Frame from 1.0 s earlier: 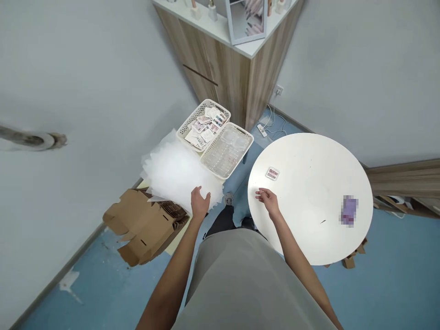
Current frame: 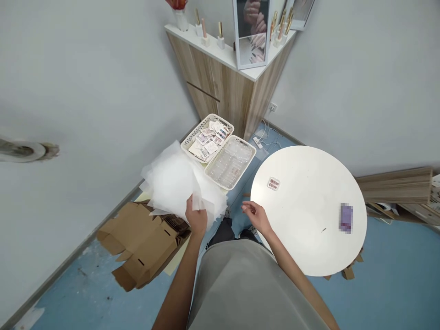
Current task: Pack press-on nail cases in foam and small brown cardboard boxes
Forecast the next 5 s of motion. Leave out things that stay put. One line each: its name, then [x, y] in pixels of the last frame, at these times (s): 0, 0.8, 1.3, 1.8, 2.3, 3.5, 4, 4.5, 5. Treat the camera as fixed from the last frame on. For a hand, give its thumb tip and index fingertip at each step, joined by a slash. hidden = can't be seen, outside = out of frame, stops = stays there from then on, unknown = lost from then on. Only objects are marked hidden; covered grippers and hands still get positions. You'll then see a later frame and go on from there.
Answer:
small clear press-on nail case: [274, 184] [274, 184] [274, 184] [274, 184] [279, 194] [288, 219] hidden hidden hidden
white foam sheet: [219, 191] [286, 201] [296, 209] [295, 203] [295, 202] [301, 199] [294, 195] [292, 196] [300, 202]
right hand: [242, 206]/[241, 204] [315, 221]/[302, 213] [307, 235]/[302, 239] [299, 232]/[298, 237] [302, 232]/[301, 234] [294, 230]/[290, 230] [281, 223]/[280, 220] [285, 217]/[286, 218] [293, 221]/[293, 224]

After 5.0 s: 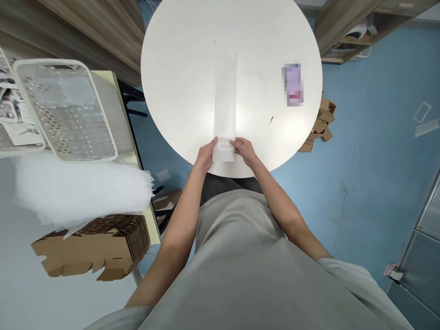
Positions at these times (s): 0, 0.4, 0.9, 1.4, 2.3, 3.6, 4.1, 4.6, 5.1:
white foam sheet: [225, 110] [233, 112] [232, 110] [229, 107] [227, 101] [230, 105] [231, 122] [231, 118] [235, 121]
left hand: [218, 137]/[218, 142] [223, 141]/[221, 149] [221, 142]/[219, 149] [226, 140]/[231, 138] [226, 136]/[221, 138] [228, 135]/[233, 122] [228, 152]/[231, 139] [229, 139]/[225, 139] [231, 132]/[223, 128]
right hand: [228, 139]/[233, 141] [230, 147]/[235, 135] [239, 155]/[226, 139] [240, 154]/[227, 139] [232, 133]/[235, 138] [230, 137]/[226, 127] [230, 152]/[229, 142] [233, 139]/[234, 140] [233, 132]/[238, 134]

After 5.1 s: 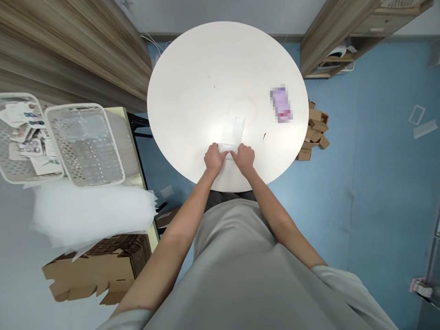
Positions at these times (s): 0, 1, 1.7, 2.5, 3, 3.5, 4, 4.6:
white foam sheet: [231, 139] [229, 151] [226, 148] [223, 150] [205, 150] [175, 118] stops
left hand: [228, 150]/[221, 147] [226, 171]/[227, 160] [227, 154]/[219, 157] [217, 155]/[219, 154] [204, 149]/[201, 146] [174, 120]/[170, 116] [164, 123]/[160, 120] [168, 204]/[173, 204]
right hand: [230, 150]/[235, 151] [228, 170]/[228, 163] [231, 150]/[230, 149] [223, 158]/[226, 152] [208, 150]/[210, 161] [184, 123]/[185, 125] [181, 124]/[187, 124] [189, 181]/[193, 181]

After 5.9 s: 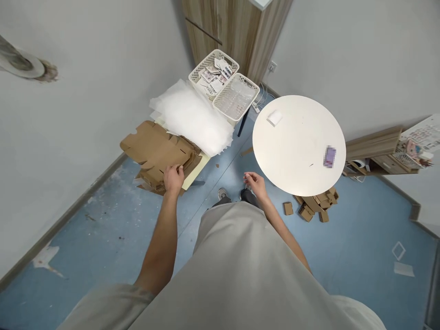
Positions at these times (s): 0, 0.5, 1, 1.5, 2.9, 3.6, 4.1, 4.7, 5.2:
small brown cardboard box: [154, 154] [153, 150] [166, 90] [291, 135] [285, 149] stops
left hand: [181, 167]/[181, 166] [172, 168]/[172, 165] [199, 152]/[196, 132] [280, 158]/[293, 151] unknown
right hand: [246, 174]/[244, 175] [244, 176]/[243, 179] [260, 158]/[255, 162] [310, 156]/[297, 159] [285, 156]/[291, 150] [279, 172]/[288, 154] [281, 169]/[286, 154] [280, 169]/[285, 155] [289, 167]/[293, 160]

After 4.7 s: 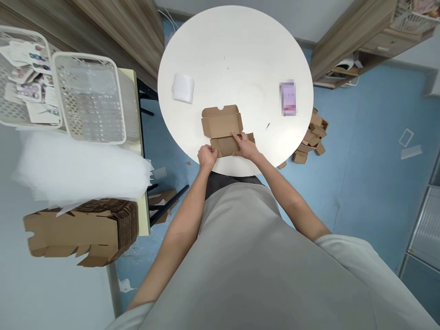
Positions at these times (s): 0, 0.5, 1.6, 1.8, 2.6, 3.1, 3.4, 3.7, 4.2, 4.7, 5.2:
white foam sheet: [183, 88] [183, 88] [183, 88] [183, 88] [180, 84] [179, 104] [200, 143] [225, 144] [231, 142] [231, 143] [235, 150]
left hand: [215, 150]/[214, 150] [212, 150]/[213, 149] [215, 154]/[216, 153] [217, 153]/[217, 153] [189, 96]/[176, 88] [182, 110]/[173, 107] [198, 147]/[192, 146] [222, 149]/[216, 148] [223, 146]/[222, 145] [220, 143]/[219, 139] [217, 129]/[211, 119]
right hand: [234, 155]/[231, 133] [241, 149]/[242, 137] [245, 151]/[242, 152] [244, 151]/[242, 152] [250, 151]/[249, 158] [248, 151]/[247, 155] [234, 147]/[235, 150] [231, 146]/[234, 146] [235, 148]/[234, 146] [237, 147]/[238, 151] [245, 136]/[245, 129]

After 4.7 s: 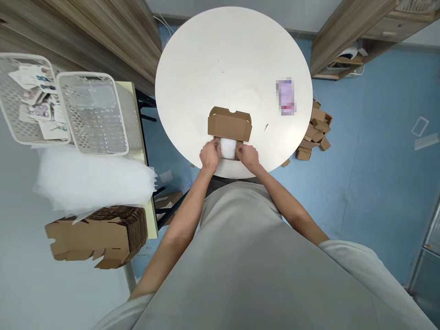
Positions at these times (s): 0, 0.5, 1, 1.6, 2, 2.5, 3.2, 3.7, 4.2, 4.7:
small brown cardboard box: [230, 132] [229, 134] [231, 153] [231, 159] [231, 154] [238, 159] [237, 163] [235, 161] stops
left hand: [219, 147]/[218, 143] [215, 134]/[209, 123] [217, 153]/[216, 140] [219, 174]/[217, 158] [223, 169]/[217, 152] [222, 165]/[222, 154] [223, 163]/[224, 166] [223, 164]/[221, 156] [223, 162]/[220, 154] [221, 163]/[219, 151]
right hand: [236, 150]/[237, 153] [243, 139]/[244, 131] [246, 155]/[241, 143] [247, 171]/[243, 155] [245, 168]/[244, 150] [256, 159]/[250, 151] [249, 158]/[248, 160] [249, 157]/[249, 158] [249, 155]/[248, 152] [248, 155]/[247, 153]

